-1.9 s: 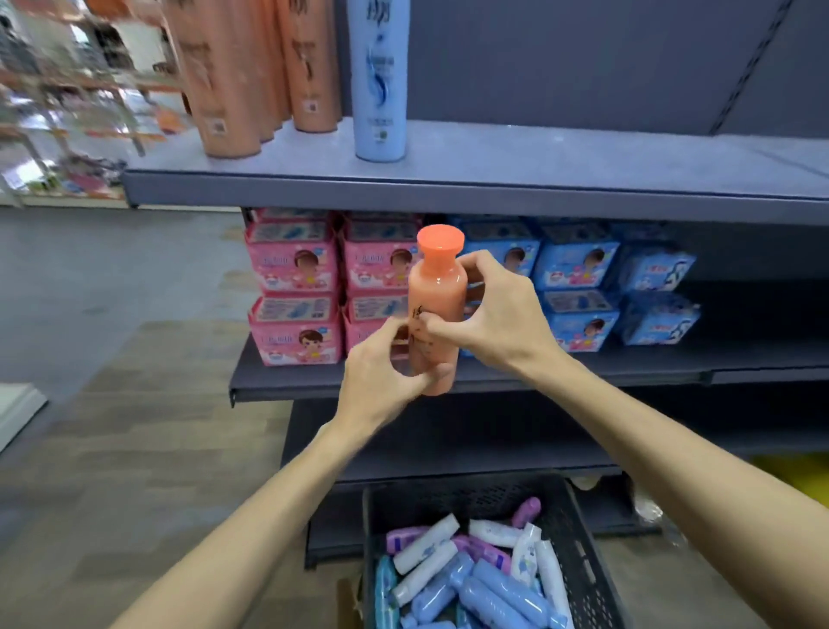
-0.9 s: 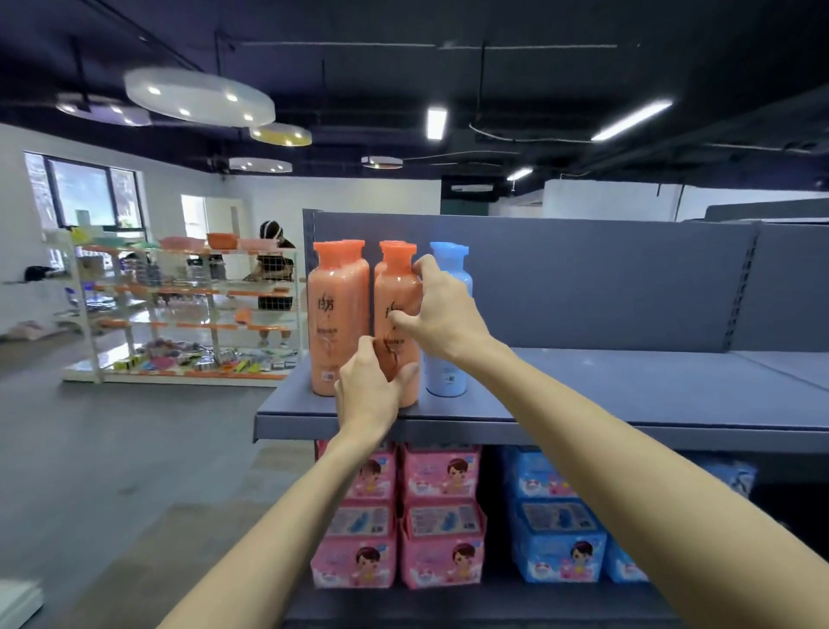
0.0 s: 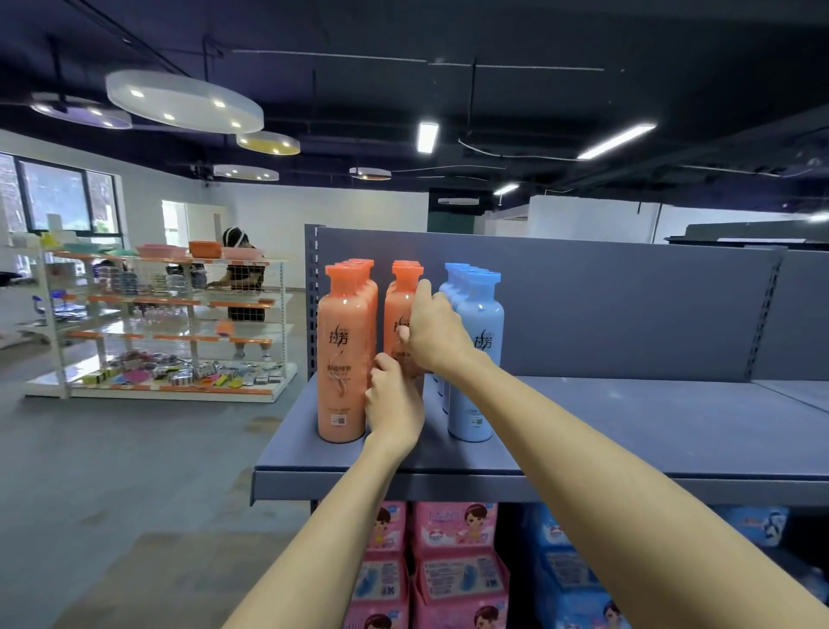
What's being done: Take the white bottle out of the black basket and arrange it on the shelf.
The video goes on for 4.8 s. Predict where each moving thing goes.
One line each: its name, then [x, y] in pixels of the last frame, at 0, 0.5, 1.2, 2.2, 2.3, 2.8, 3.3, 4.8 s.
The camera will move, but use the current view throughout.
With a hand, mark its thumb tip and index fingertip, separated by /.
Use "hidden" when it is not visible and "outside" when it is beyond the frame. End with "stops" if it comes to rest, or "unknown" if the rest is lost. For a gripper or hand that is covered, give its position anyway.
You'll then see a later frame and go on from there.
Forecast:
blue shampoo bottle: outside outside outside outside outside outside outside [687, 596]
left hand: [415, 369]/[388, 369] [408, 376]/[380, 361] [465, 441]/[444, 403] outside outside outside outside outside
right hand: [408, 323]/[419, 305] [410, 333]/[420, 306] [475, 393]/[480, 361] outside outside outside outside outside/[715, 541]

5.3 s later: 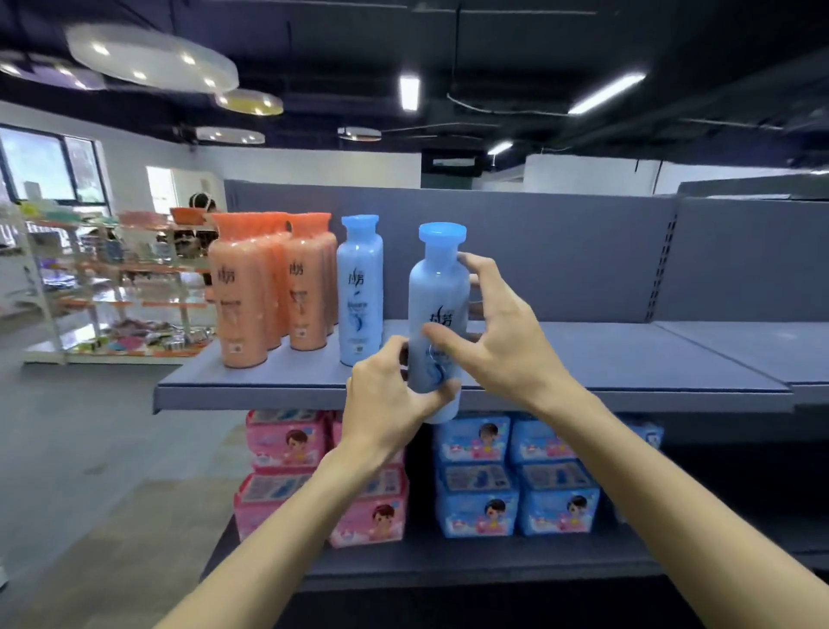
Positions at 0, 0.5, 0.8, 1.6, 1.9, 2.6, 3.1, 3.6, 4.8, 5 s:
blue shampoo bottle: [438, 322] [433, 305] [422, 294] [411, 270] stops
left hand: [461, 378]/[420, 367] [457, 349]/[416, 349] [436, 333]/[406, 336] [418, 313]/[395, 298] [411, 309]/[392, 295] [412, 309]/[391, 300] [433, 298]/[416, 282] [451, 403]/[441, 368] outside outside
right hand: [427, 327]/[449, 258] [425, 300]/[447, 252] [416, 287]/[435, 253] [406, 269]/[420, 246] [404, 266]/[418, 244] [405, 265]/[419, 240] [427, 260]/[439, 235] [463, 385]/[467, 352] outside outside

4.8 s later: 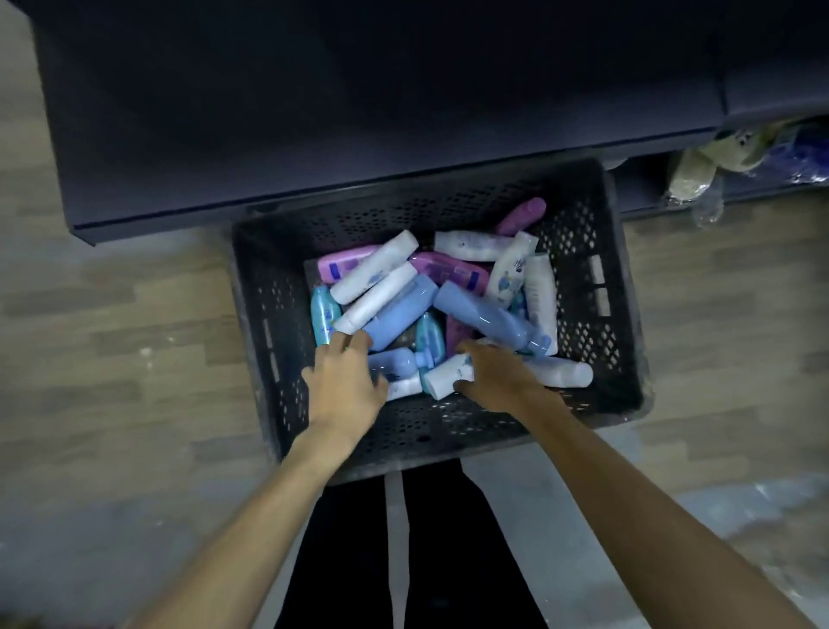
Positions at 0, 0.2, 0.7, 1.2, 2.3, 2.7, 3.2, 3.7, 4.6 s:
blue shampoo bottle: [382, 366] [379, 365] [380, 364] [418, 300] hidden hidden hidden hidden hidden
left hand: [377, 376]/[368, 342] [366, 387]/[361, 355] [368, 380]/[364, 351] [401, 345]/[382, 318] unknown
right hand: [455, 383]/[461, 347] [434, 378]/[432, 352] [430, 374]/[421, 349] [418, 323]/[441, 305] unknown

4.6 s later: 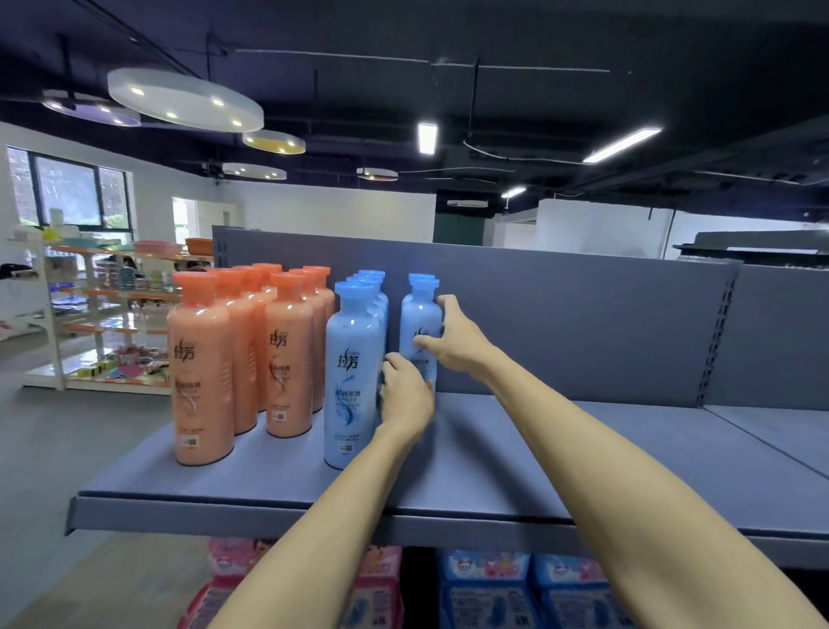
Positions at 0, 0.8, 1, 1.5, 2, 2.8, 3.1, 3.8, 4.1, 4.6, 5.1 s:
blue shampoo bottle: outside outside outside outside outside outside outside outside outside [472, 435] [432, 388]
left hand: [429, 379]/[401, 366] [463, 583]/[449, 533] outside/[453, 627] outside outside outside outside outside outside [494, 544]/[467, 477] [451, 446]/[426, 411]
right hand: [417, 339]/[436, 303] [486, 560]/[483, 491] outside/[500, 580] outside outside outside outside outside outside [486, 462]/[518, 390] [435, 377]/[454, 332]

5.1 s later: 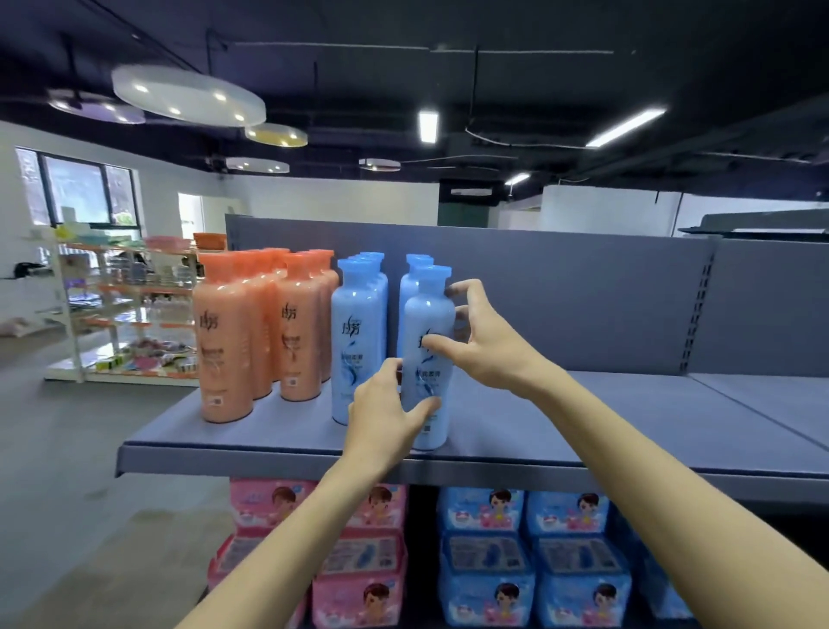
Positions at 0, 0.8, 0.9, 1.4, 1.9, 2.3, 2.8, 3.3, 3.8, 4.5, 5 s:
blue shampoo bottle: [427, 357] [418, 329] [417, 328] [417, 329] [416, 336] stops
left hand: [440, 399]/[419, 370] [424, 363]/[404, 350] [423, 362]/[403, 349] [420, 370]/[399, 346] [426, 390]/[409, 363] [438, 428]/[423, 402] outside outside outside outside outside
right hand: [425, 338]/[441, 300] [411, 319]/[427, 291] [410, 318]/[427, 291] [412, 319]/[430, 290] [434, 357]/[438, 315] [440, 405]/[444, 368] [474, 615]/[477, 580] outside outside outside outside

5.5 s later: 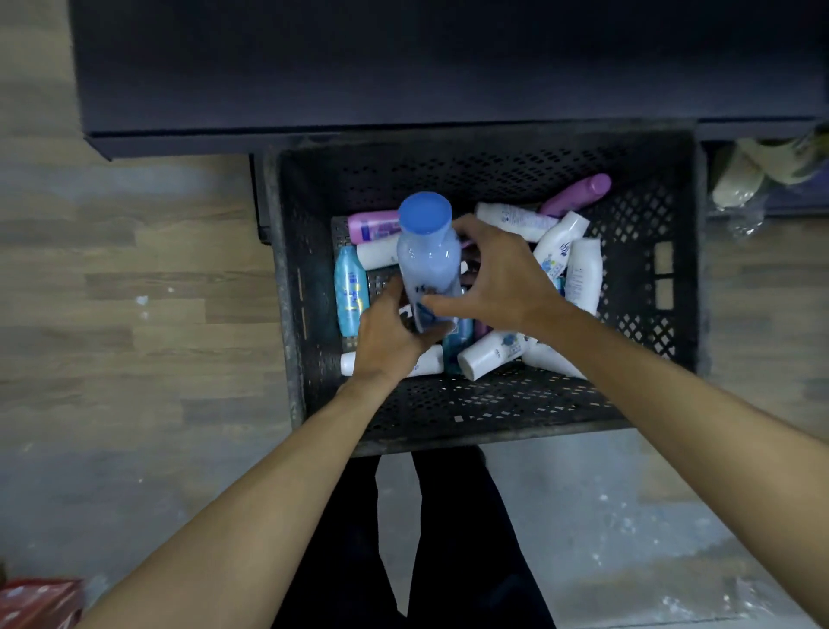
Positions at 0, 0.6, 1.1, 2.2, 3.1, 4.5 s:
blue shampoo bottle: [429, 263] outside hidden hidden hidden hidden
left hand: [455, 324]/[426, 286] [740, 207]/[625, 81] unknown

